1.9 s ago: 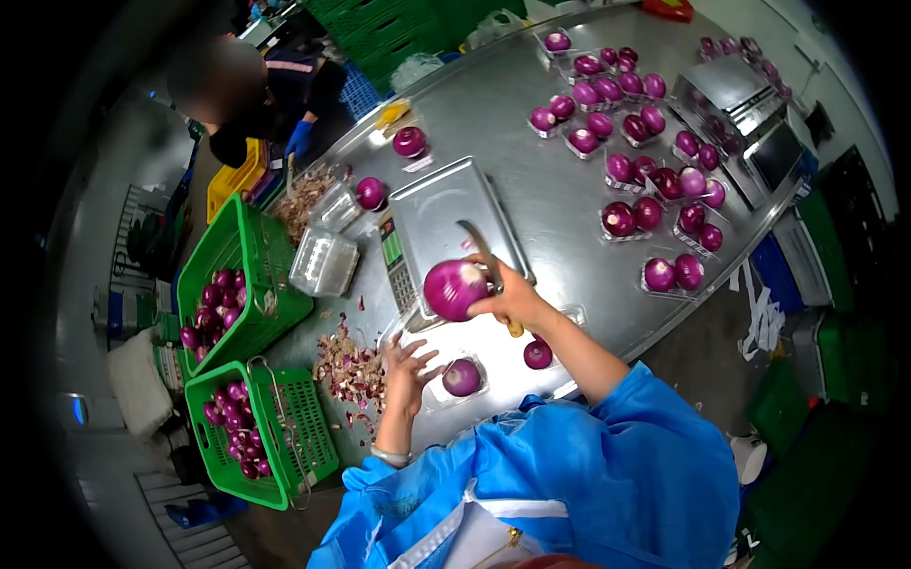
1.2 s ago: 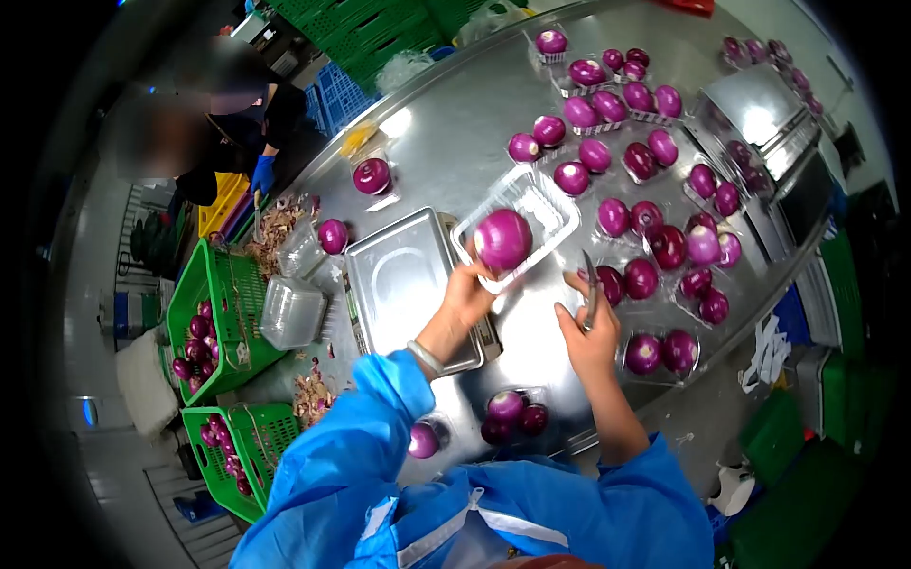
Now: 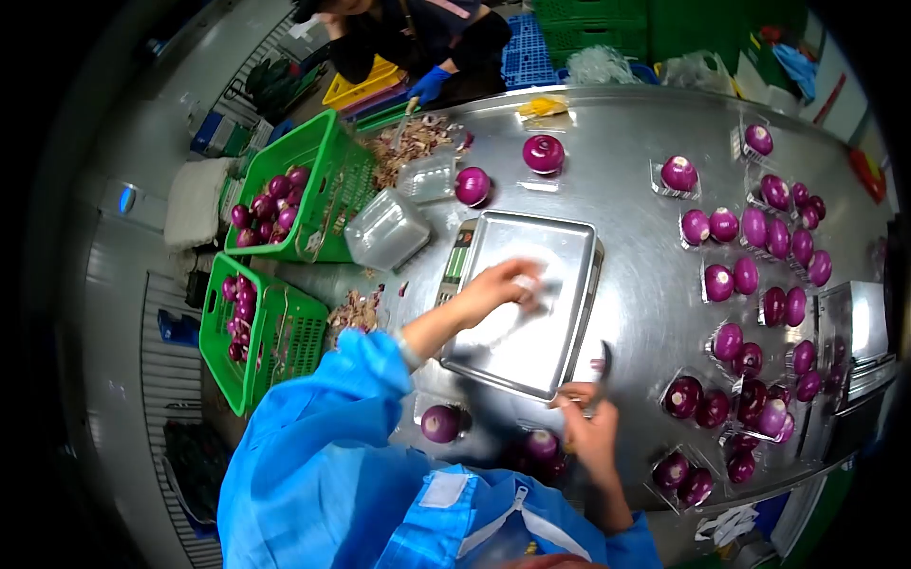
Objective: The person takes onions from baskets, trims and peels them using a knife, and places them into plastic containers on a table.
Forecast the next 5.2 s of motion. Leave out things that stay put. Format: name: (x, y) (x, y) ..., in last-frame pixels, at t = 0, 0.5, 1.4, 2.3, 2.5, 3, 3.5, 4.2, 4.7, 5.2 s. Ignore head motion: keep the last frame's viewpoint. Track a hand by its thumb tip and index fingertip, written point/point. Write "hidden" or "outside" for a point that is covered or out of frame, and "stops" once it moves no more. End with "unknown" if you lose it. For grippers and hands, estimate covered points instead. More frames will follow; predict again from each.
curved knife with wooden handle: (592, 393) (433, 443) (263, 385) (294, 382) (290, 381) (301, 384) (303, 388) (310, 393) (321, 400) (258, 414)
red onion: hidden hidden (287, 302) (287, 302) (287, 302) (287, 302) (287, 302) (292, 300) (239, 301) (225, 390)
left hand: (525, 295)/(541, 271) (341, 412)/(349, 404) (209, 347)/(210, 343) (253, 353)/(255, 349) (257, 359)/(260, 355) (260, 357)/(261, 355) (259, 356)/(258, 357) (297, 308)/(292, 288) (245, 309)/(241, 290) (227, 406)/(233, 368)
right hand: (563, 402)/(561, 393) (413, 449)/(413, 442) (260, 393)/(264, 393) (291, 385)/(294, 384) (286, 384)/(290, 383) (297, 389)/(301, 387) (298, 393)/(303, 391) (302, 397)/(305, 394) (311, 404)/(315, 402) (266, 410)/(248, 391)

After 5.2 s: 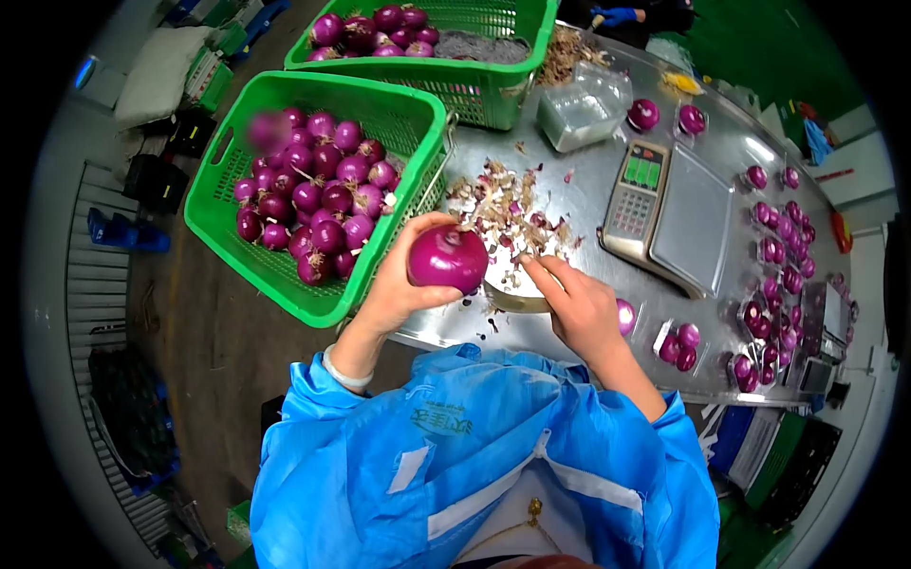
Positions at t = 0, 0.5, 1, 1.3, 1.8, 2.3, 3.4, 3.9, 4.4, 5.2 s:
curved knife with wooden handle: (538, 304) (523, 320) (568, 327) (527, 312) (543, 286) (557, 313) (512, 308) (505, 303) (502, 315) (554, 179)
red onion: (447, 260) (487, 326) (463, 285) (459, 288) (492, 316) (460, 274) (432, 278) (441, 286) (420, 285) (455, 270)
left hand: (461, 297)/(446, 217) (497, 362)/(489, 283) (438, 281)/(466, 260) (417, 267)/(469, 268) (478, 309)/(497, 293) (429, 257)/(468, 248) (445, 305)/(422, 237) (470, 318)/(429, 251) (465, 301)/(398, 276) (468, 280)/(436, 233)
right hand: (551, 295)/(527, 260) (543, 317)/(525, 284) (537, 312)/(545, 285) (491, 325)/(509, 274) (511, 298)/(522, 292) (560, 300)/(551, 275) (524, 300)/(504, 265) (517, 303)/(498, 265) (513, 306)/(493, 272) (524, 202)/(516, 153)

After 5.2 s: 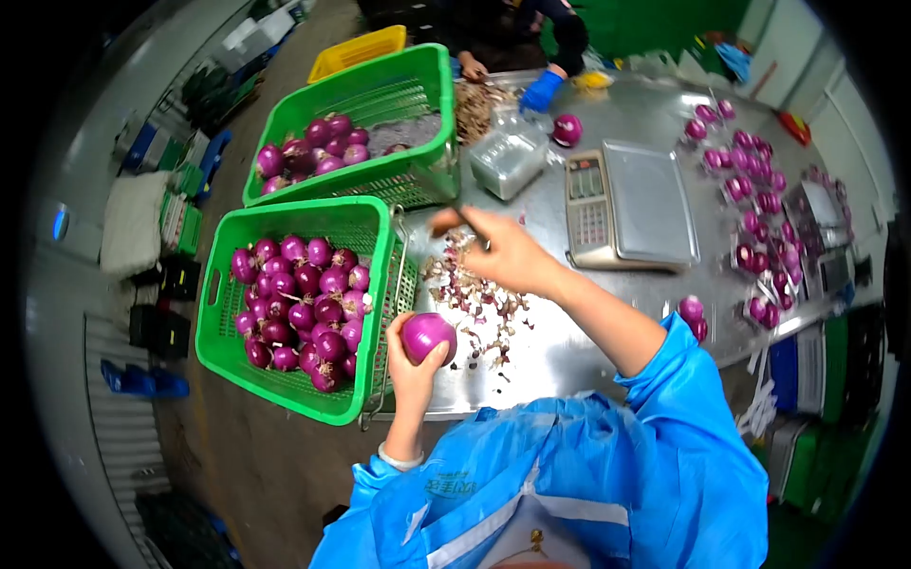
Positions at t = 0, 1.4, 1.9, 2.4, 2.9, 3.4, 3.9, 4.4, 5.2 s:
curved knife with wooden handle: (477, 235) (655, 314) (637, 338) (711, 319) (782, 320) (768, 302) (743, 308) (699, 332) (669, 342)
light purple onion: hidden (609, 321) (629, 327) (696, 298) (749, 212) (728, 209) stops
clear plastic tray: (609, 327) (609, 327) (599, 335) (673, 307) (736, 218) (718, 214) stops
red onion: (428, 340) (638, 327) (582, 326) (648, 308) (726, 222) (710, 215) stops
clear plastic tray: hidden hidden hidden hidden hidden hidden hidden (505, 156) (564, 196)
left hand: (447, 344)/(409, 315) (602, 337)/(615, 306) (584, 318)/(562, 315) (655, 312)/(643, 290) (731, 213)/(723, 215) (717, 218)/(702, 220) (541, 144)/(526, 147) (507, 174)/(504, 173) (562, 239)/(551, 241)
right hand: (459, 264)/(439, 226) (639, 336)/(644, 314) (631, 334)/(630, 342) (700, 317)/(707, 300) (771, 315)/(774, 306) (755, 302)/(754, 292) (729, 313)/(727, 305) (688, 336)/(687, 327) (653, 336)/(655, 322)

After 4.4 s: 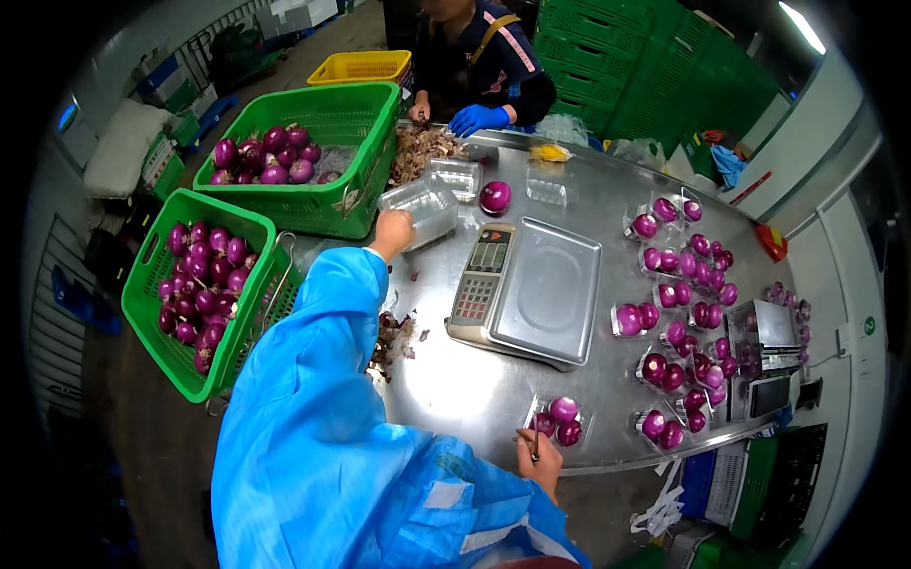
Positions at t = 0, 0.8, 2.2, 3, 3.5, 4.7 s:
curved knife with wooden handle: (535, 441) (485, 441) (399, 418) (345, 413) (328, 394) (293, 359)
large red onion: hidden hidden (136, 264) (167, 236) (172, 235) (210, 360)
clear plastic tray: (419, 211) (446, 264) (462, 394) stops
left hand: (407, 229)/(406, 228) (409, 308)/(394, 307) (193, 300)/(192, 276) (173, 242)/(171, 222) (175, 250)/(177, 222) (228, 353)/(270, 351)
right hand: (521, 441)/(522, 431) (469, 430)/(476, 417) (402, 421)/(393, 408) (350, 424)/(345, 411) (334, 399)/(333, 391) (292, 359)/(278, 342)

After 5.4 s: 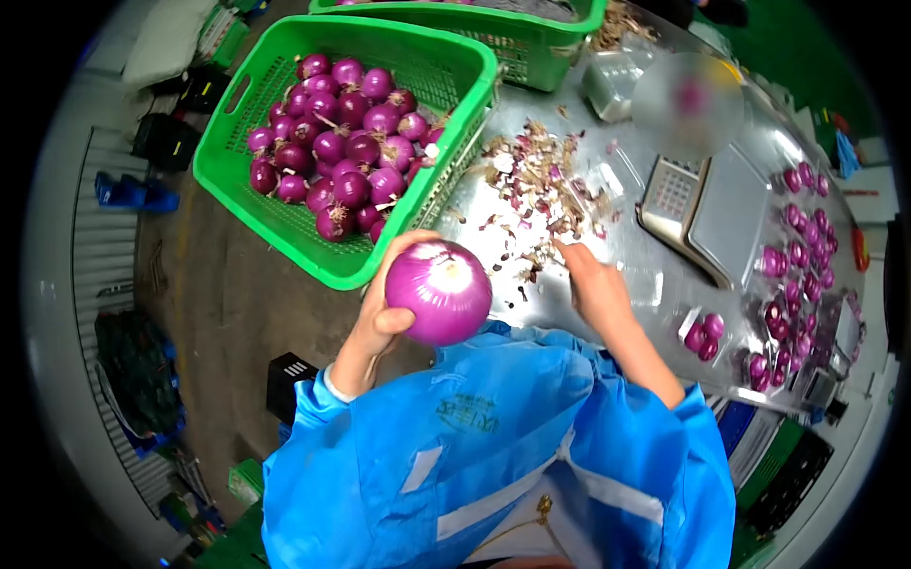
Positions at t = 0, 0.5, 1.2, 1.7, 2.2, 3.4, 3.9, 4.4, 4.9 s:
curved knife with wooden handle: (564, 253) (499, 285) (566, 258) (526, 298) (511, 293) (688, 378) (724, 343) (716, 368) (744, 377)
large red onion: (438, 292) (436, 278) (481, 261) (469, 306) (467, 306) (663, 297) (664, 295) (685, 308) (735, 335)
clear plastic tray: (643, 287) (643, 287) (643, 287) (643, 287) (643, 287) (643, 287) (642, 291) (668, 305) (722, 334)
clear tray of three small onions: (703, 336) (703, 336) (703, 336) (703, 336) (703, 336) (703, 336) (703, 336) (703, 338) (726, 370)
left hand: (411, 317)/(435, 234) (469, 317)/(404, 233) (473, 265)/(469, 217) (420, 321)/(479, 248) (495, 345)/(452, 271) (657, 319)/(672, 281) (658, 314)/(682, 283) (682, 327)/(705, 299) (734, 352)/(753, 328)
right hand: (576, 267)/(560, 237) (516, 276)/(498, 241) (511, 293)/(524, 233) (542, 292)/(516, 258) (538, 301)/(516, 263) (677, 374)/(681, 363) (717, 346)/(718, 338) (717, 365)/(719, 365) (739, 387)/(743, 383)

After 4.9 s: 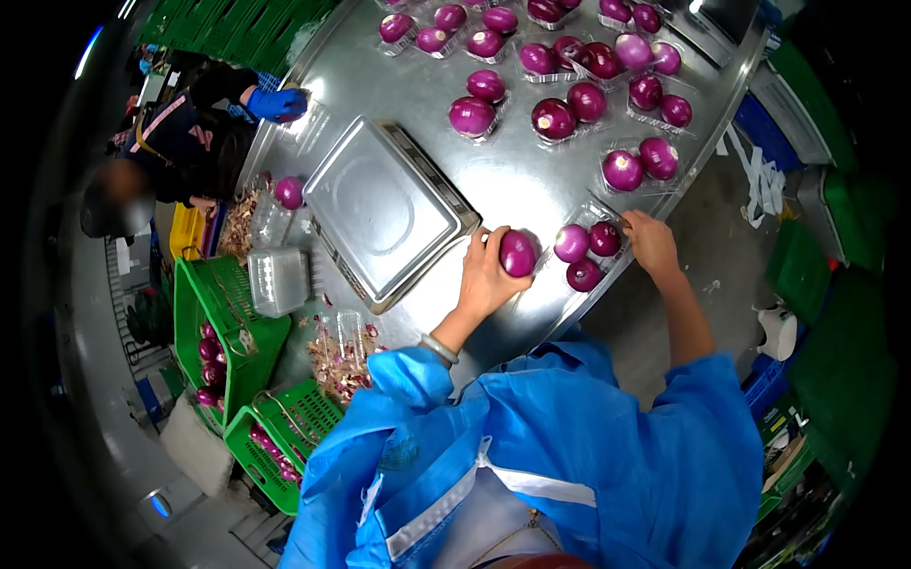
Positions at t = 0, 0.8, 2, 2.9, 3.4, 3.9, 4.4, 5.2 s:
curved knife with wooden handle: (618, 216) (576, 259) (404, 409) (342, 447) (328, 495) (332, 505) (324, 488) (330, 481)
large red onion: (515, 253) (522, 196) stops
clear plastic tray: (518, 260) (520, 201) stops
clear plastic tray: (339, 333) (340, 331) (382, 408) stops
clear tray of three small onions: (587, 252) (558, 275) (511, 336) stops
red onion: (328, 485) (328, 485) (328, 485) (279, 493) (327, 509) (318, 499) (319, 483) (327, 490)
left hand: (527, 276)/(507, 229) (379, 304)/(372, 314) (290, 487)/(285, 484) (278, 499)/(270, 480) (315, 527)/(315, 494) (326, 500)/(299, 500) (308, 496)/(314, 470) (322, 508)/(311, 480)
right hand: (629, 230)/(627, 219) (567, 255)/(560, 240) (411, 413)/(398, 407) (349, 446)/(332, 446) (330, 487)/(310, 490) (333, 494)/(310, 498) (328, 498)/(307, 479) (333, 472)/(313, 472)

